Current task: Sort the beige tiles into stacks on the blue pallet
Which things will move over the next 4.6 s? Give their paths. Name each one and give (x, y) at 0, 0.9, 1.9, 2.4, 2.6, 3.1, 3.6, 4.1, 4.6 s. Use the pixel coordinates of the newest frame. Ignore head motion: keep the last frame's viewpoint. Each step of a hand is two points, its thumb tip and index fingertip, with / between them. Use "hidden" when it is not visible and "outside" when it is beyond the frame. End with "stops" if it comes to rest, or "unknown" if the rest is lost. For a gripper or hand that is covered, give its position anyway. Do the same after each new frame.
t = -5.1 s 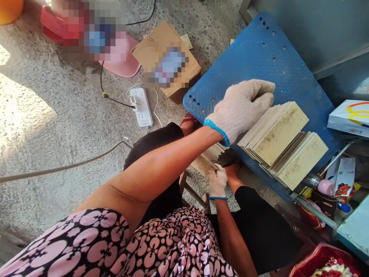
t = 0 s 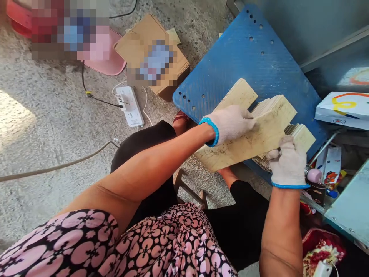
beige tile: (247, 135) hidden hidden (238, 108) (238, 108) (238, 108) (238, 108) (238, 108) hidden
beige tile: hidden hidden hidden hidden hidden (201, 156) (205, 153) (249, 127) (241, 106)
left hand: (256, 129)/(250, 134) (247, 77)/(244, 69) (234, 65)/(237, 62) unknown

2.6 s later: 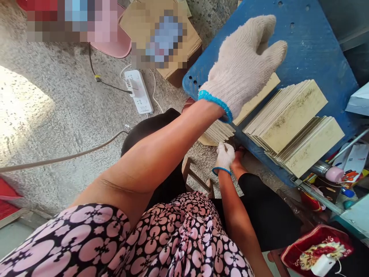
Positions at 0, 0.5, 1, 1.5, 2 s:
beige tile: hidden (210, 146) (216, 144) (268, 119) (260, 93)

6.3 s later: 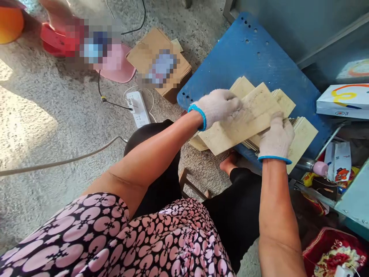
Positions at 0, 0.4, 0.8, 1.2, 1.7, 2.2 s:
beige tile: (239, 120) (248, 111) (233, 126) (221, 107) (234, 100) (234, 102)
right hand: (275, 114)/(265, 114) (275, 104)/(265, 105) (291, 102)/(284, 111) (308, 108)/(303, 117) (309, 108)/(300, 115) (312, 105)/(301, 115)

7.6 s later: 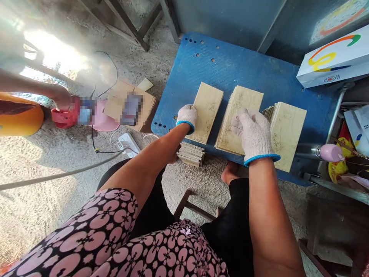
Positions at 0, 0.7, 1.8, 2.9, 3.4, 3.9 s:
left hand: (192, 108)/(195, 108) (192, 114)/(190, 105) (213, 133)/(193, 113) (204, 164)/(184, 151) unknown
right hand: (240, 107)/(234, 113) (240, 106)/(235, 113) (238, 108)/(234, 116) (236, 110)/(236, 123) unknown

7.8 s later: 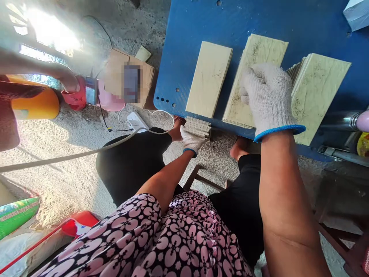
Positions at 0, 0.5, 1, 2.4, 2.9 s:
beige tile: hidden (194, 135) (185, 123) (196, 74) hidden

